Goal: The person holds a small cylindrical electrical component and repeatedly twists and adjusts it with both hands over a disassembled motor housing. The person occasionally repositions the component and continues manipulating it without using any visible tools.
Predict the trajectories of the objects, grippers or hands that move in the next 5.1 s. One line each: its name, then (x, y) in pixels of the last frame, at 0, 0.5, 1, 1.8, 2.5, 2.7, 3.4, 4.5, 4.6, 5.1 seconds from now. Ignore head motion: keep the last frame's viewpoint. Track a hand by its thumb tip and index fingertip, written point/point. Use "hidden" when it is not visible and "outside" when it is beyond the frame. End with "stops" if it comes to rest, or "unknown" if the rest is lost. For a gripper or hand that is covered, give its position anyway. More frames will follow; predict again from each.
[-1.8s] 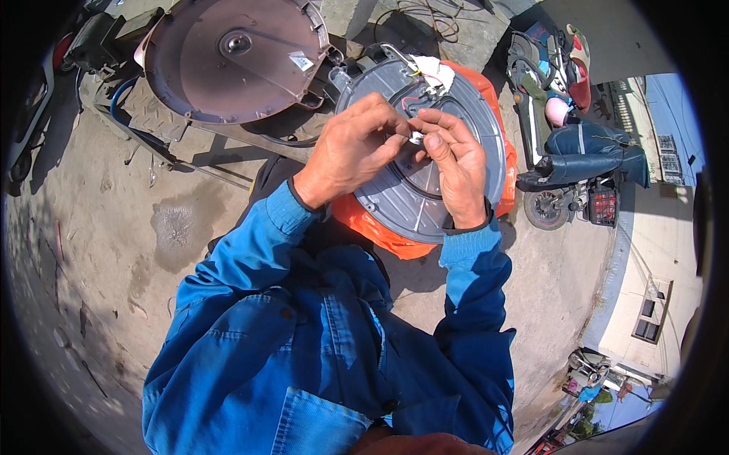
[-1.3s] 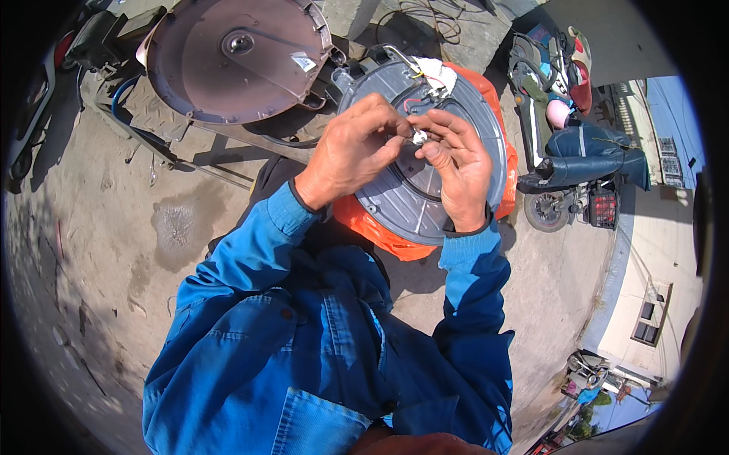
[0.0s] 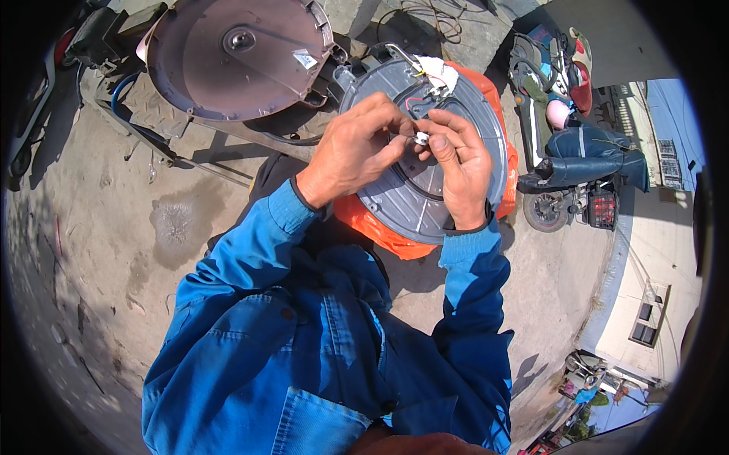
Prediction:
small white and silver cylindrical electrical component: (421, 139) (419, 141) (419, 139) (418, 139) (408, 137) (407, 137) (413, 133) (417, 138) stops
right hand: (434, 133)/(430, 113) (433, 134)/(425, 116) (436, 131)/(424, 118) (434, 136)/(420, 115) (423, 137)/(412, 118) (417, 137)/(410, 125) (427, 136)/(429, 132) (428, 137)/(427, 134) stops

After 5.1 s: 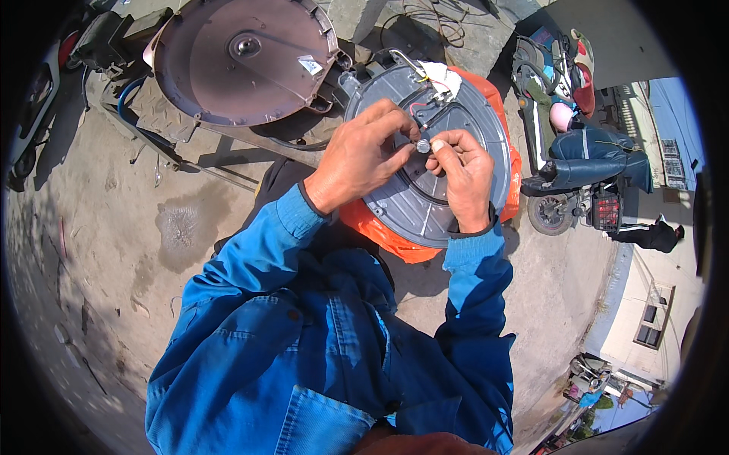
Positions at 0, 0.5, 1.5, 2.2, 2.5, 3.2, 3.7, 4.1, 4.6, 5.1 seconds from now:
small white and silver cylindrical electrical component: (423, 146) (424, 145) (419, 146) (419, 146) (418, 146) (411, 144) (406, 141) stops
left hand: (406, 150)/(409, 136) (409, 147)/(407, 135) (400, 147)/(402, 137) (405, 150)/(403, 138) (401, 149)/(404, 137) (398, 146)/(401, 133) stops
right hand: (434, 142)/(431, 143) (437, 140)/(431, 141) (428, 145)/(428, 139) (428, 144)/(427, 138) (426, 145)/(428, 138) (417, 149)/(419, 138) (411, 145)/(414, 137) (408, 143)/(413, 132) (405, 149)/(415, 134) (402, 151)/(410, 122)

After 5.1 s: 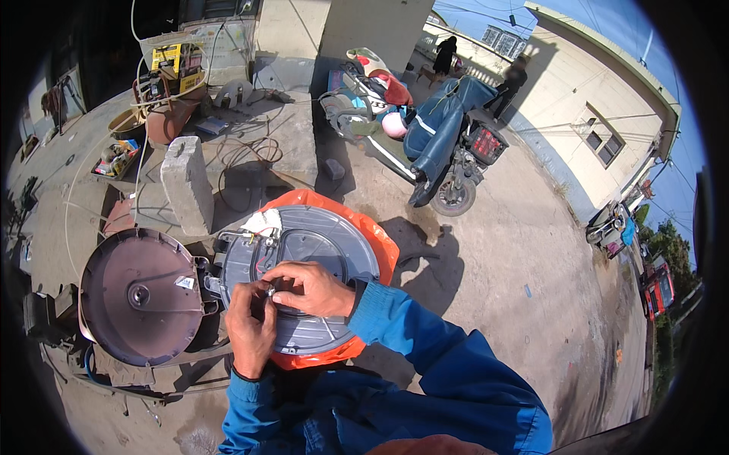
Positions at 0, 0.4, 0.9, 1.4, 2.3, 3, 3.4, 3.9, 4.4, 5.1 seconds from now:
left hand: (268, 300)/(263, 288) (271, 301)/(266, 288) (271, 299)/(266, 286) (270, 294)/(264, 283) (276, 298)/(266, 275) stops
right hand: (277, 298)/(265, 276) (278, 300)/(265, 279) (282, 297)/(274, 283) (279, 291)/(270, 273) (280, 289)/(273, 273) (282, 292)/(276, 274) stops

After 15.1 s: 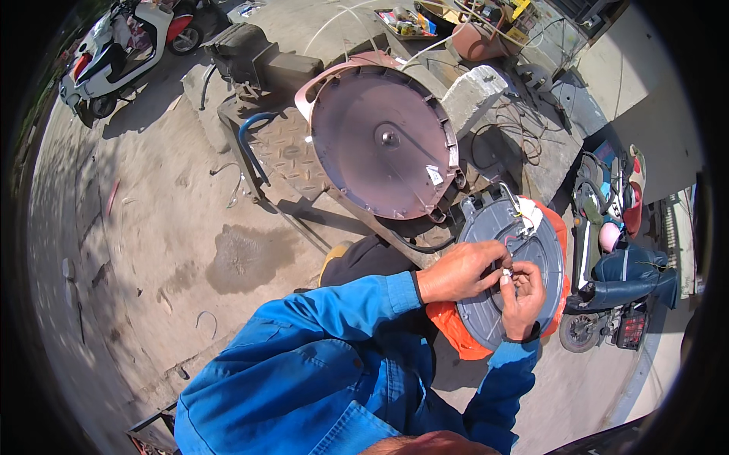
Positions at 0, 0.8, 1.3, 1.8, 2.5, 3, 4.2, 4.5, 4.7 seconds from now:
right hand: (504, 278)/(511, 267) (512, 274)/(519, 262) (515, 273)/(523, 260) (515, 274)/(523, 260) (518, 275)/(527, 260) (500, 277)/(511, 262) stops

